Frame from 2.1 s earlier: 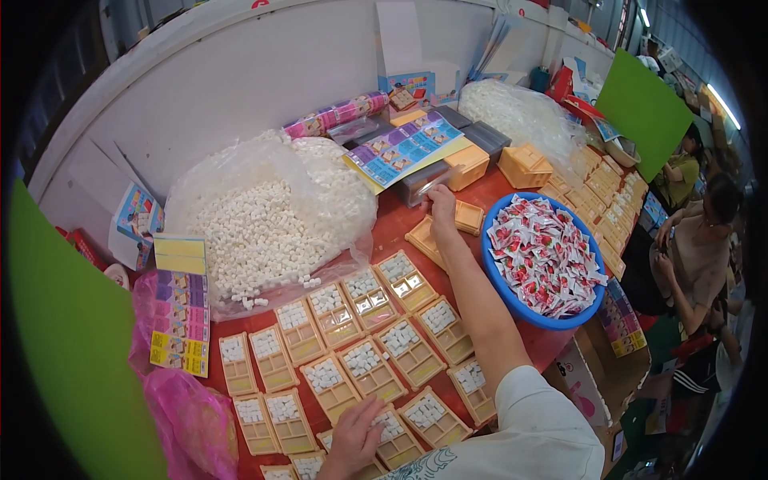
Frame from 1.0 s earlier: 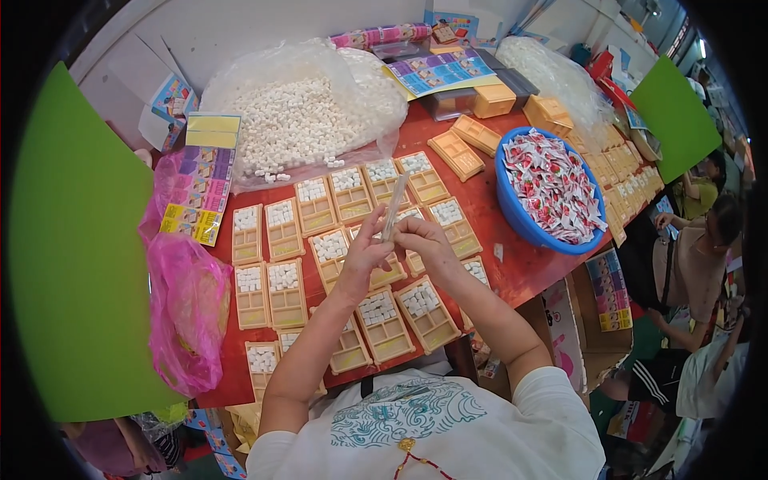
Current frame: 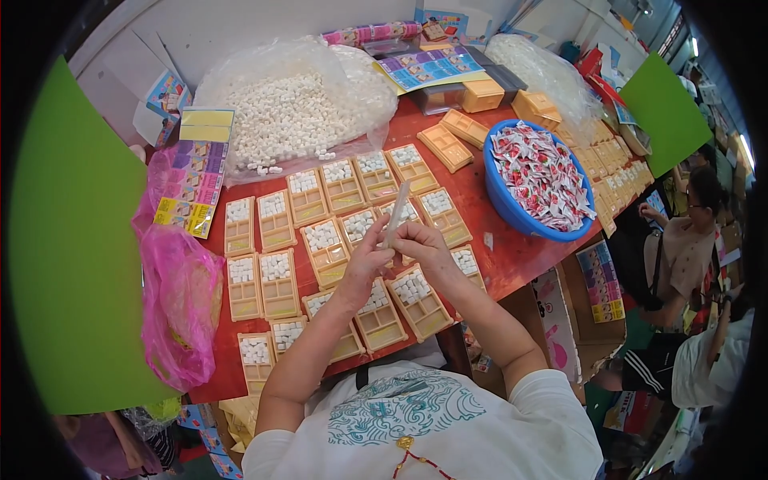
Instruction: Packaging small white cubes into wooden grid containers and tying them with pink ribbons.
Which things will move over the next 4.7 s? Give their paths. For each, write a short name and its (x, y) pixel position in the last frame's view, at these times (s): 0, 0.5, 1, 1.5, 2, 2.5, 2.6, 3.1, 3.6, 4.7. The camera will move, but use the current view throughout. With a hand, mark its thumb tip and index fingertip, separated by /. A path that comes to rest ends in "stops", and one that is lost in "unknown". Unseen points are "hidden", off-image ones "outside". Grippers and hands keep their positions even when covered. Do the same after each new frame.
stack of clear plastic lids: (396, 214) (398, 222) (401, 230) (401, 237) (402, 269) (404, 278) (418, 267) (412, 287) (426, 288) (422, 291)
single clear plastic lid: hidden hidden hidden (447, 233) (486, 275) (456, 282) (441, 274) hidden hidden hidden
left hand: (389, 253)/(388, 218) (398, 254)/(397, 223) (396, 260)/(393, 231) (396, 273)/(386, 238) (400, 290)/(398, 256) (404, 287)/(400, 255) (410, 289)/(407, 256) (408, 296)/(411, 272) (414, 290)/(418, 272) (415, 296)/(419, 274)
right hand: (395, 240)/(391, 246) (398, 252)/(398, 257) (407, 257)/(405, 263) (444, 260)/(445, 258) (499, 281)/(494, 277) (473, 298)/(471, 290) (453, 303)/(449, 297) (420, 310)/(420, 308) (427, 299)/(424, 299) (430, 300)/(424, 302)

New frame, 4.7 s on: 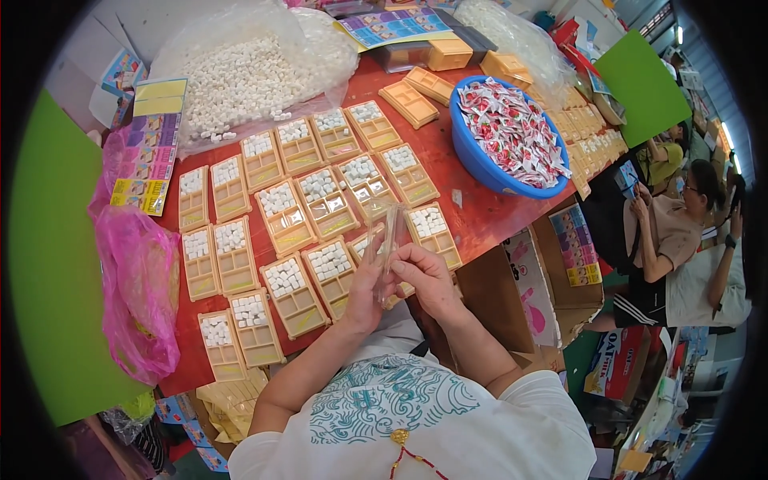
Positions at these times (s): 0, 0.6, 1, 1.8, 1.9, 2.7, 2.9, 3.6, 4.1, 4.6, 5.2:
stack of clear plastic lids: (388, 252) (384, 245) (369, 248) (373, 245) (376, 245) (370, 250) (369, 247) (472, 196) (467, 206) stops
single clear plastic lid: hidden hidden hidden (452, 237) (438, 240) (424, 231) (424, 229) hidden hidden hidden hidden
left hand: (379, 257)/(384, 234) (388, 263)/(378, 225) (369, 260)/(369, 227) (369, 255)/(371, 226) (370, 256)/(371, 226) (365, 258)/(368, 232) (364, 257)/(367, 230) (463, 201)/(473, 201) (486, 321)/(524, 268) outside (257, 274)/(257, 232)
right hand: (397, 261)/(389, 263) (391, 261)/(387, 262) (401, 255)/(398, 261) (462, 238)/(460, 243) (461, 238)/(458, 243) (422, 252)/(438, 214) (430, 251)/(442, 212) (468, 218)/(483, 188) (463, 218)/(472, 193) (404, 228)/(399, 202) (478, 194)/(478, 180)

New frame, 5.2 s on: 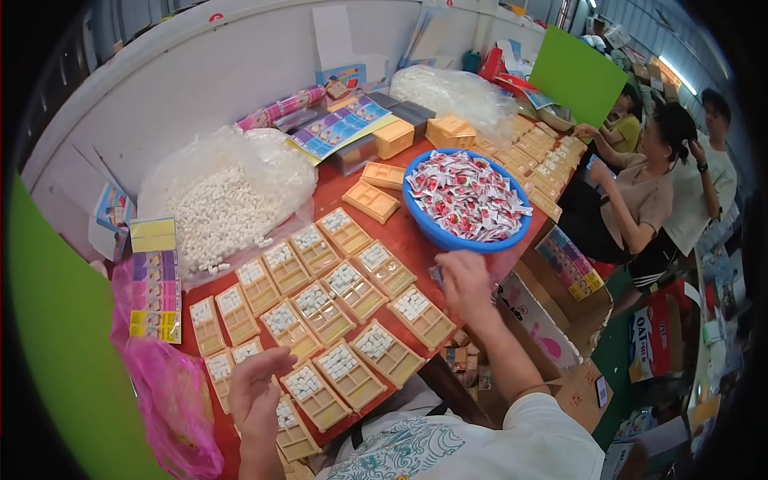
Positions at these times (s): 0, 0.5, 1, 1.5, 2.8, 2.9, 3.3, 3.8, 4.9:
yellow, pink and purple label sheet: (155, 281) (155, 281) (164, 269) (160, 255) (195, 245) stops
pink plastic bag of pink packets: (122, 300) (122, 300) (122, 300) (122, 300) (139, 296) (135, 300) (137, 301) (135, 291) (128, 282)
left hand: (276, 385)/(269, 354) (216, 324)/(214, 312) (143, 328)/(128, 334) (148, 297)/(148, 287) (143, 285)/(141, 270) (138, 293)/(136, 280) (131, 289)/(128, 274) (124, 277)/(118, 269) (107, 292)/(97, 281)
right hand: (446, 269)/(441, 258) (457, 209)/(456, 199) (459, 206)/(458, 196) (317, 254)/(302, 234) (149, 274)/(153, 273) (140, 259)/(141, 265) (131, 271)/(128, 261) (122, 247)/(117, 252) (137, 248)/(139, 250)

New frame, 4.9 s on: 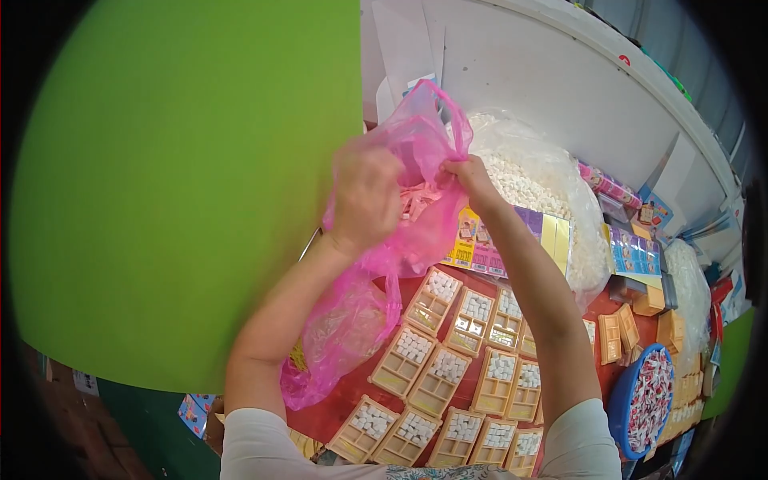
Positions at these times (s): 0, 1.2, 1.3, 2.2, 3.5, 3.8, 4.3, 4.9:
pink plastic bag of pink packets: (410, 192) (405, 195) (408, 197) (404, 191) (411, 194) (397, 188) (397, 185) (393, 197)
left hand: (388, 180)/(388, 158) (399, 218)/(395, 215) (405, 227)/(399, 224) (455, 245)/(452, 249) (374, 179)/(378, 190) (397, 219)/(404, 209) (401, 210)/(409, 198) (372, 192)/(374, 190)
right hand: (440, 171)/(436, 173) (496, 225)/(511, 192) (497, 250)/(503, 226) (454, 278)/(459, 275) (438, 294)/(428, 280) (441, 292)/(433, 277) (464, 306)/(459, 294) (489, 332)/(485, 324)

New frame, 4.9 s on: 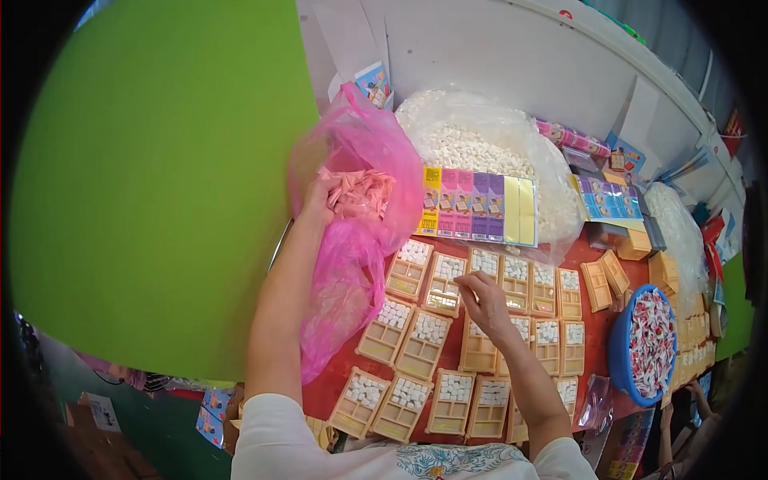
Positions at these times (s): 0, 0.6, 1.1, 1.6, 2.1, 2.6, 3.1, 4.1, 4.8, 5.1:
bunch of pink packets: (342, 187) (408, 338) (410, 341) (391, 341) (421, 397) (413, 397) (439, 368) (471, 336) (465, 340) (465, 343)
small pink packet: hidden hidden (435, 314) (410, 287) stops
small pink packet: hidden hidden hidden hidden (437, 346) (442, 301) stops
left hand: (339, 177)/(341, 174) (411, 327)/(415, 323) (409, 333)/(414, 328) (390, 334)/(398, 332) (421, 387)/(432, 396) (413, 389)/(422, 392) (443, 360)/(447, 355) (479, 324)/(483, 326) (470, 328)/(477, 329) (470, 333)/(475, 329)
right hand: (465, 288)/(459, 280) (446, 325)/(445, 320) (442, 314)/(443, 315) (417, 289)/(420, 289) (444, 333)/(447, 332) (450, 293)/(450, 293) (467, 366)/(472, 359) (498, 323)/(500, 320) (513, 337)/(519, 337) (515, 341)/(519, 338)

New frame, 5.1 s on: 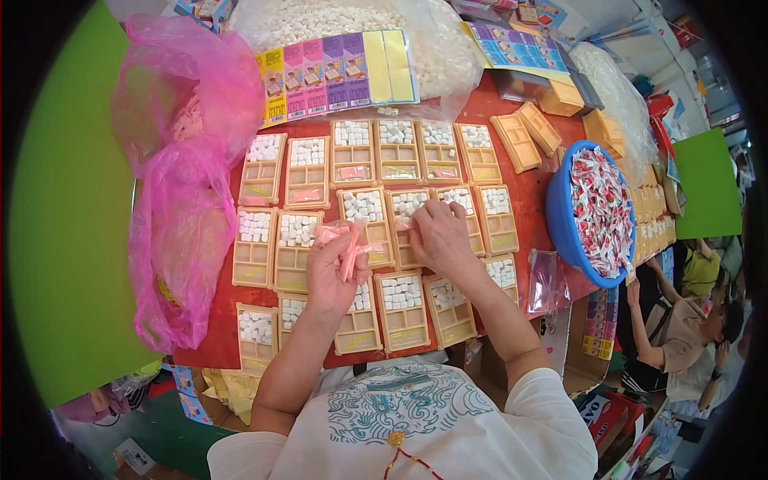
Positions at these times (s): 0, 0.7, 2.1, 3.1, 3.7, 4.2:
bunch of pink packets: (343, 245) (354, 229) (417, 240) (424, 253) (411, 256) (407, 284)
small pink packet: (403, 223) (399, 169) stops
left hand: (345, 231)/(352, 224) (360, 219)/(365, 210) (425, 227)/(426, 224) (431, 241)/(433, 237) (419, 243)/(420, 232) (412, 273)/(418, 257)
right hand: (417, 226)/(421, 221) (408, 174)/(410, 168) (439, 191)/(442, 190) (479, 167)/(478, 160) (439, 171)/(443, 168) (476, 230)/(478, 228)

